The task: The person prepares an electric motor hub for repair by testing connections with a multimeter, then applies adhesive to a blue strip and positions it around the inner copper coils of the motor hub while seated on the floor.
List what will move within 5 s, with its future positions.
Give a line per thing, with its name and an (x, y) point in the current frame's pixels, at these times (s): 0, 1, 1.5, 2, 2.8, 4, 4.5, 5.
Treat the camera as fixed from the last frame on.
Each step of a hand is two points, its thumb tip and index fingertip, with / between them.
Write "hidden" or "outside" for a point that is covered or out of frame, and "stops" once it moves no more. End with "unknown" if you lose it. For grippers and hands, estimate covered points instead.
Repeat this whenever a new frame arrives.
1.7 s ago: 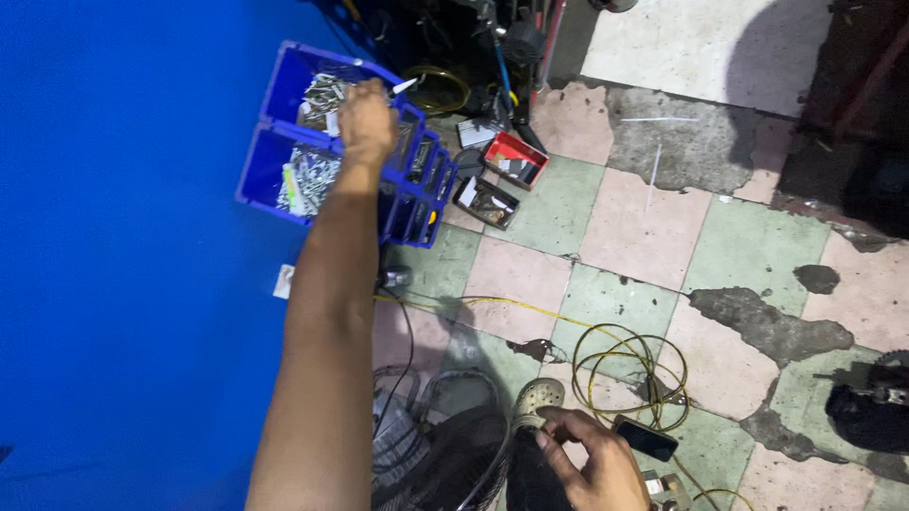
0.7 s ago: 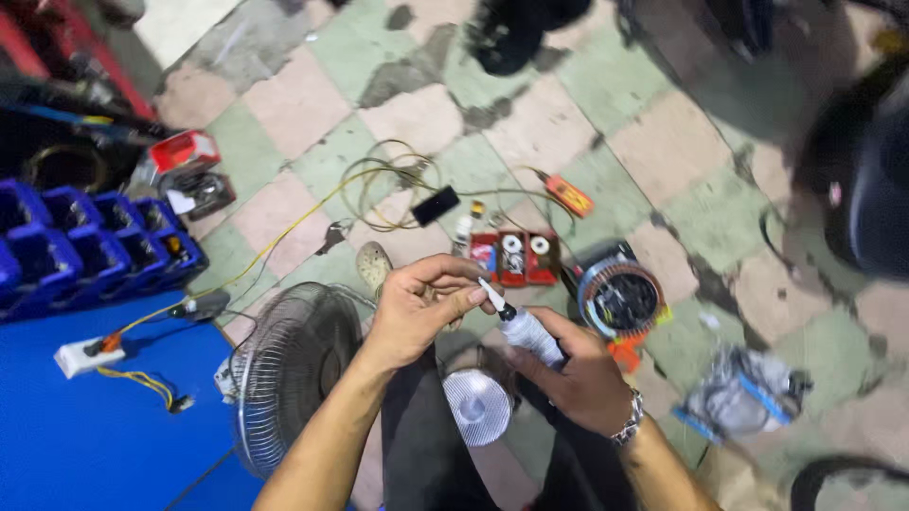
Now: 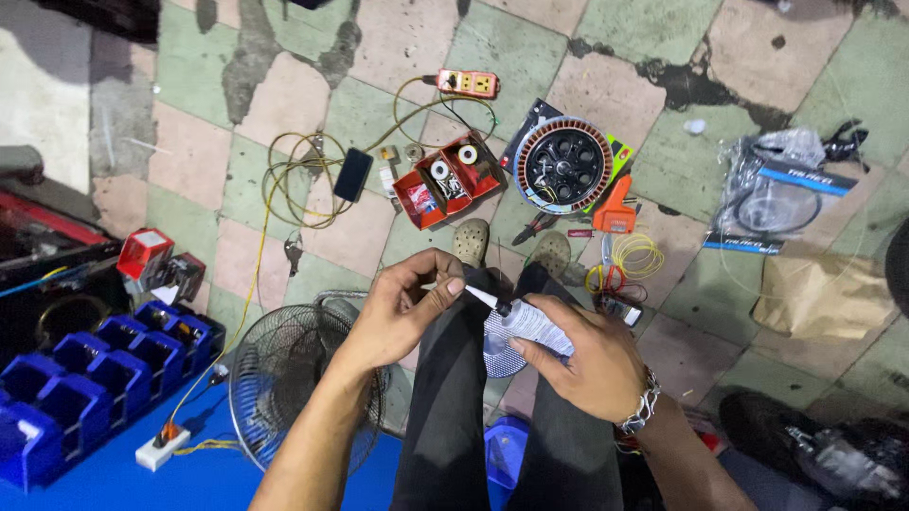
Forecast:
blue-labelled glue tube with white nozzle: (537, 326) (547, 225) (566, 212) (557, 216) (575, 222) (541, 240) stops
curved light-blue strip: (557, 207) (557, 207) (557, 207) (525, 212) (516, 197) (501, 249) (512, 231) (510, 231)
left hand: (464, 287)/(460, 287) (452, 208)/(456, 210) (490, 183)/(496, 166) (496, 191)/(503, 174) (495, 169)/(494, 165) (476, 214)/(477, 215) (474, 209)/(476, 207) (472, 210)/(474, 204)
right hand: (517, 344)/(529, 298) (521, 236)/(543, 220) (551, 209)/(559, 192) (541, 211)/(549, 207) (555, 214)/(562, 218) (522, 233)/(524, 231) (520, 233)/(527, 225) (514, 235)/(518, 226)

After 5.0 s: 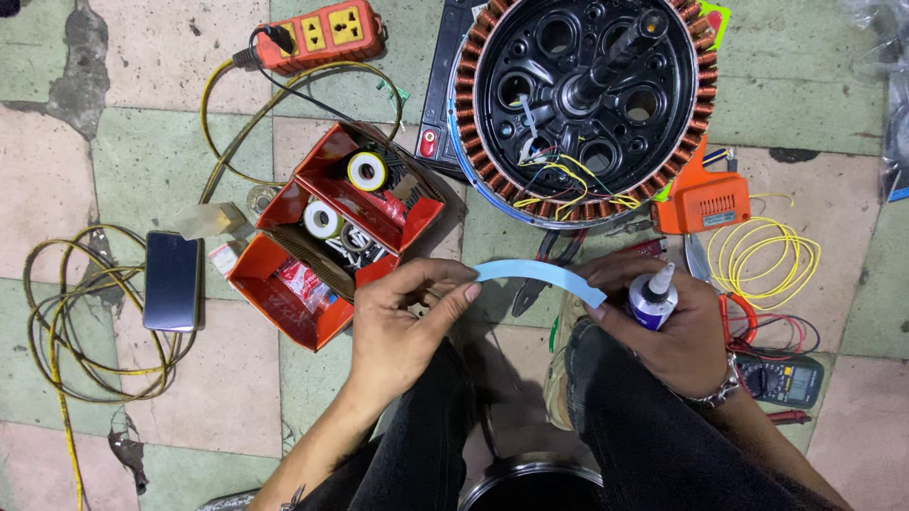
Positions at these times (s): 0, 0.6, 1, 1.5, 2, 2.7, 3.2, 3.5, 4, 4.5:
blue-labelled glue tube with white nozzle: (650, 304) (655, 289) (644, 292) (634, 291) (576, 275) (569, 287) (584, 284) (603, 284) (581, 297) (592, 287)
curved light-blue strip: (540, 271) (549, 285) (547, 285) (541, 286) (512, 270) (506, 283) (503, 291) (484, 280) (483, 300) (480, 294)
left hand: (474, 292)/(472, 276) (486, 296)/(481, 281) (483, 295)/(479, 274) (476, 282)/(470, 249) (471, 271)/(485, 226) (513, 301)/(518, 265) (498, 290)/(483, 268) (441, 273)/(430, 255) (516, 311)/(508, 280) (520, 299)/(516, 281)
right hand: (594, 308)/(595, 286) (607, 290)/(612, 278) (595, 295)/(601, 287) (590, 295)/(599, 281) (520, 312)/(548, 258) (527, 295)/(545, 256) (530, 296)/(543, 286) (546, 294)/(566, 283) (535, 297)/(544, 281) (538, 293)/(553, 280)

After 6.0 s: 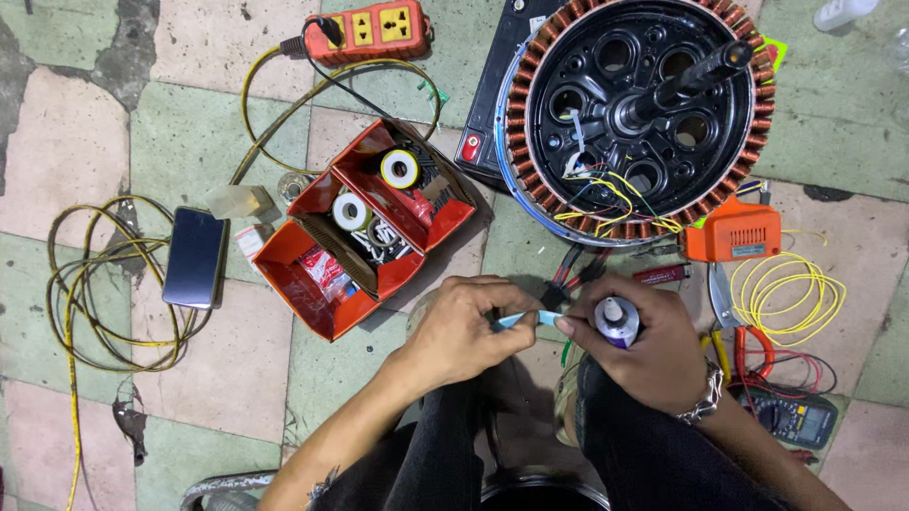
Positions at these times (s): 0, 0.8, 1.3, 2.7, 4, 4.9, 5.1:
blue-labelled glue tube with white nozzle: (616, 322) (657, 324) (660, 321) (741, 318) (857, 211) (731, 197) (724, 212)
curved light-blue strip: (523, 318) (551, 314) (545, 335) (606, 333) (697, 189) (619, 222) (619, 223)
left hand: (529, 325)/(536, 310) (479, 293)/(452, 294) (555, 249)/(575, 206) (574, 306)/(579, 267) (552, 197)/(559, 175) (559, 201)/(557, 191) (565, 203)/(561, 193)
right hand: (563, 327)/(581, 317) (604, 320)/(627, 294) (600, 339)/(624, 238) (664, 331)/(680, 227) (782, 208)/(786, 199) (677, 221)/(677, 203) (685, 229)/(691, 204)

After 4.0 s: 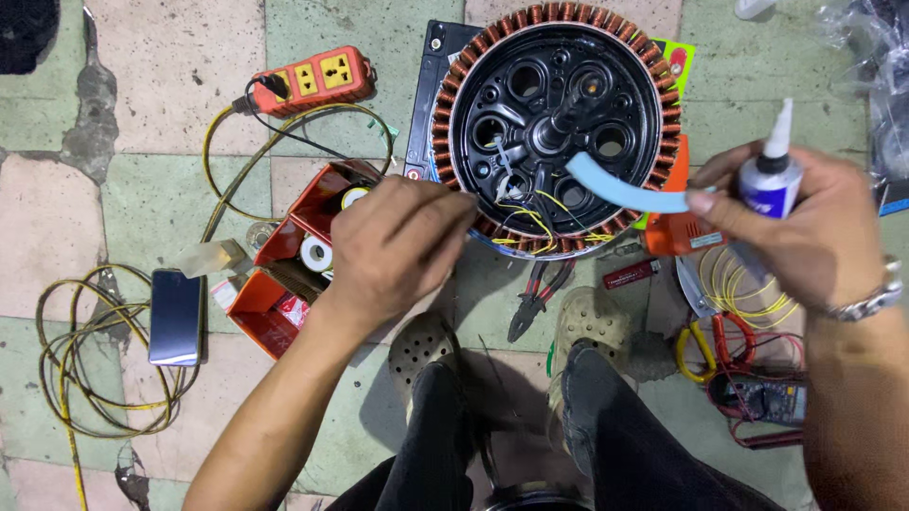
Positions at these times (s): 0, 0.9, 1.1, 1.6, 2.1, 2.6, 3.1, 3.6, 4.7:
blue-labelled glue tube with white nozzle: (766, 194) (651, 197) (647, 212) (644, 225) (686, 232) (678, 266) (667, 272) (617, 345) (670, 279)
curved light-blue strip: (625, 193) (555, 234) (554, 235) (548, 244) (553, 247) (549, 251) (553, 250) (553, 249) (564, 246)
left hand: (475, 222)/(473, 203) (495, 222)/(495, 213) (500, 224)/(497, 215) (478, 255)/(503, 216) (500, 259)/(513, 219) (503, 271)/(497, 254) (524, 265)/(527, 234) stops
right hand: (701, 201)/(704, 192) (607, 226)/(606, 208) (615, 232)/(617, 208) (613, 243)/(596, 213) (633, 249)/(617, 216) (625, 275)/(606, 222) (634, 280)/(605, 222) (610, 324)/(591, 297) (625, 265)/(627, 240)

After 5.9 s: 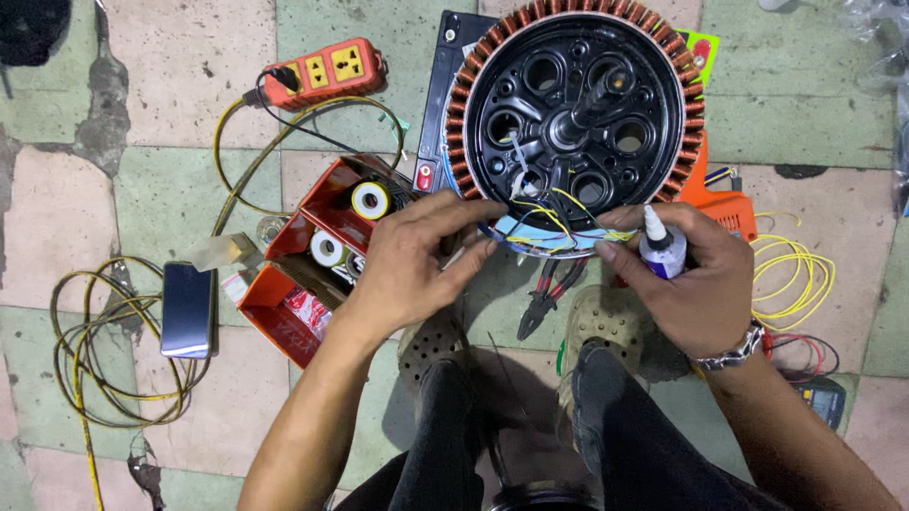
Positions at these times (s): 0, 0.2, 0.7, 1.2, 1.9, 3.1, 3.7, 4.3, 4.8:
blue-labelled glue tube with white nozzle: (662, 253) (666, 251) (653, 257) (651, 258) (608, 319) (609, 334) (595, 326) (519, 331) (507, 335)
curved light-blue strip: (551, 240) (555, 241) (557, 244) (559, 242) (567, 240) (577, 234) (424, 294) (464, 312) (468, 307)
left hand: (486, 249)/(495, 210) (496, 242)/(498, 217) (511, 260)/(518, 237) (523, 276)/(539, 238) (523, 286)/(541, 226) (506, 232)/(511, 217) (388, 316)/(375, 300) (435, 304)/(428, 279) (456, 307)/(458, 304)
right hand: (604, 246)/(619, 221) (608, 245)/(625, 222) (602, 251)/(618, 223) (597, 249)/(618, 222) (602, 315)/(591, 286) (591, 321)/(573, 290) (569, 339)/(568, 319) (531, 355)/(515, 325) (517, 350)/(511, 343)

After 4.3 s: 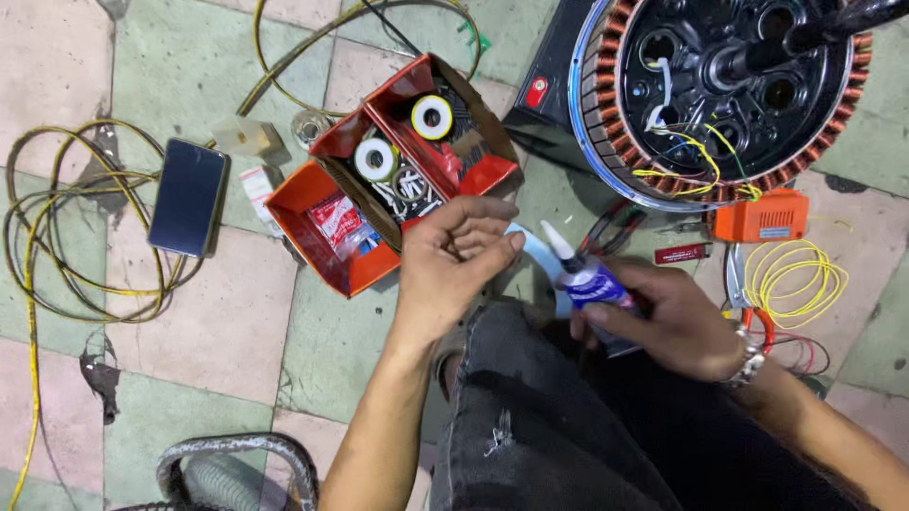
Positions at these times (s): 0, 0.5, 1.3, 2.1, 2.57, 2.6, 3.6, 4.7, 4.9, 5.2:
blue-labelled glue tube with white nozzle: (595, 291) (589, 291) (593, 286) (617, 285) (527, 262) (527, 262) (579, 270) hidden hidden hidden
curved light-blue strip: (545, 258) (547, 255) (548, 256) (553, 272) (597, 127) (600, 126) (696, 170) (710, 187) (701, 187) (698, 190)
left hand: (516, 243)/(510, 215) (535, 252)/(534, 250) (535, 254)/(531, 256) (522, 250)/(524, 227) (555, 110)/(546, 58) (565, 105)/(556, 51) (658, 122)/(666, 97) (652, 203)/(680, 176) (644, 212)/(675, 176) (629, 222)/(686, 172)
right hand: (591, 319)/(573, 287) (584, 310)/(571, 303) (591, 302)/(568, 287) (611, 304)/(590, 277) (529, 271)/(527, 249) (528, 270)/(527, 249) (781, 237)/(815, 210) (780, 181)/(783, 165) (768, 188)/(774, 167) (769, 193)/(772, 181)

